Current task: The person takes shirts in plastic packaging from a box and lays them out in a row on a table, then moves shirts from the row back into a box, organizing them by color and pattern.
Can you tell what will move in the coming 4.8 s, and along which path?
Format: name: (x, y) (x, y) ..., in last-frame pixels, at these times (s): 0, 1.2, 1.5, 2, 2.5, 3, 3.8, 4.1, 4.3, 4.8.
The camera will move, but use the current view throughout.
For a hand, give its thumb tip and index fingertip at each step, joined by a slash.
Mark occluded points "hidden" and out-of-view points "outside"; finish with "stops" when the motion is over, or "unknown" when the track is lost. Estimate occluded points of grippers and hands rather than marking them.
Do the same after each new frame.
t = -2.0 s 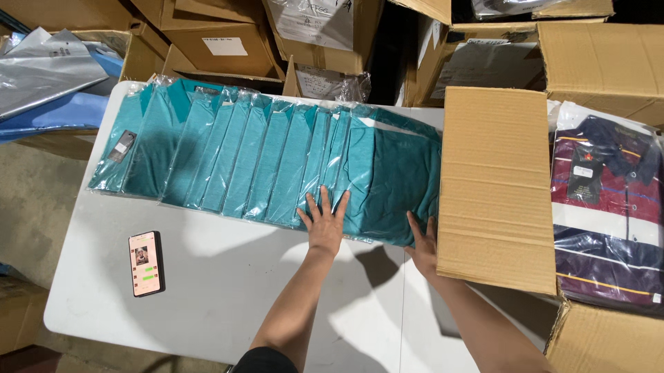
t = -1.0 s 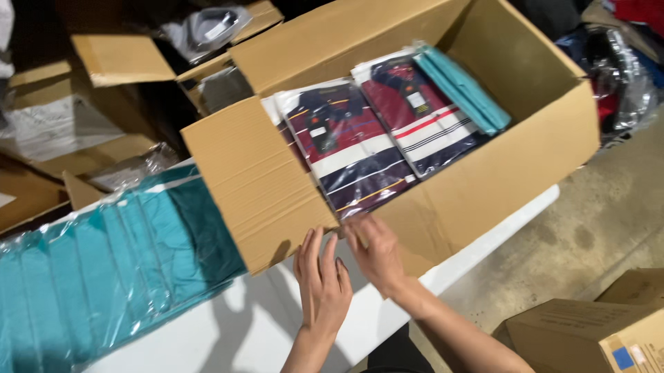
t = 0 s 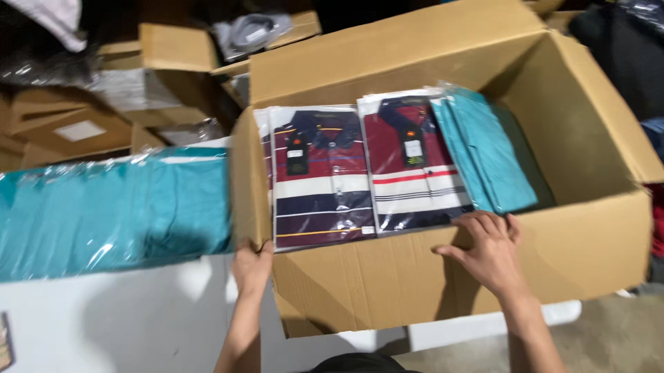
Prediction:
large open cardboard box: (431, 176) (415, 165) (331, 163) stops
teal shirt in plastic bag: (486, 150) (492, 137) (493, 130) (496, 129) (424, 104) (280, 209) (144, 277) (97, 238) (94, 233) (91, 228)
left hand: (270, 242)/(253, 245) (286, 226)/(255, 223) (283, 224)/(252, 216) (290, 241)/(272, 228) (365, 239)/(355, 190) (242, 264)/(231, 232) (87, 299)/(85, 270) (42, 271)/(34, 249) (45, 257)/(37, 240) (123, 258)/(105, 247)
right hand: (439, 249)/(456, 225) (491, 172)/(524, 173) (485, 174)/(511, 167) (509, 171)/(523, 169) (453, 158)/(456, 142) (326, 228)/(344, 204) (179, 288)/(190, 254) (143, 253)/(148, 222) (140, 240)/(147, 211) (141, 268)/(137, 247)

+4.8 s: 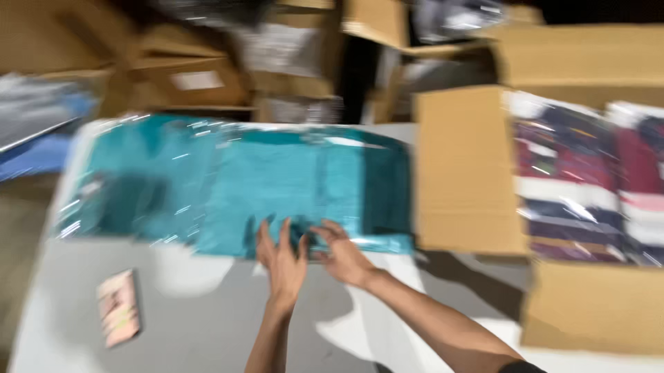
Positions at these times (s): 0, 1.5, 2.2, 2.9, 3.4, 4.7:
teal shirt with white stripe in plastic bag: hidden outside outside (413, 310) (299, 224) (299, 188)
left hand: (305, 237)/(286, 221) outside (638, 303)/(619, 269) outside/(349, 334) (249, 273)/(239, 242) (150, 342)/(125, 325)
right hand: (320, 252)/(315, 227) outside outside (478, 328)/(490, 308) (353, 237)/(361, 220) (277, 371)/(287, 351)

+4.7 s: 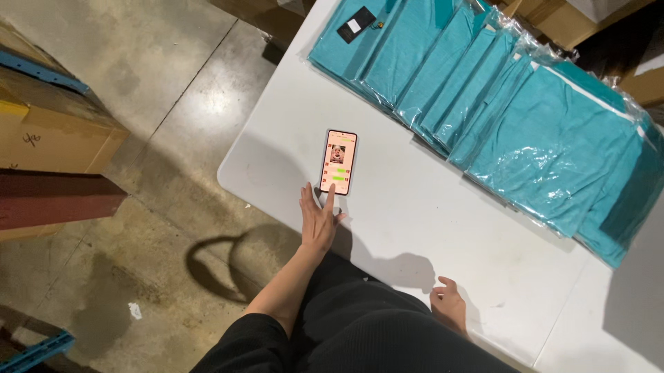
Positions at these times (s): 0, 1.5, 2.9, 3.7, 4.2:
right hand: (433, 291)/(439, 279) (461, 259)/(464, 253) (460, 178)/(454, 137) (467, 171)/(464, 138) (468, 169)/(467, 140)

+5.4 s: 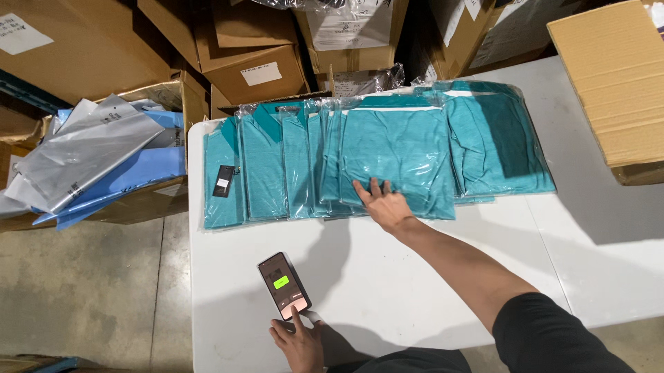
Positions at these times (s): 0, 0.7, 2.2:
teal shirt with white stripe in plastic bag: (396, 157) (338, 167) (349, 165)
right hand: (382, 207)/(356, 183) (323, 231)/(307, 200) (378, 242)/(392, 215)

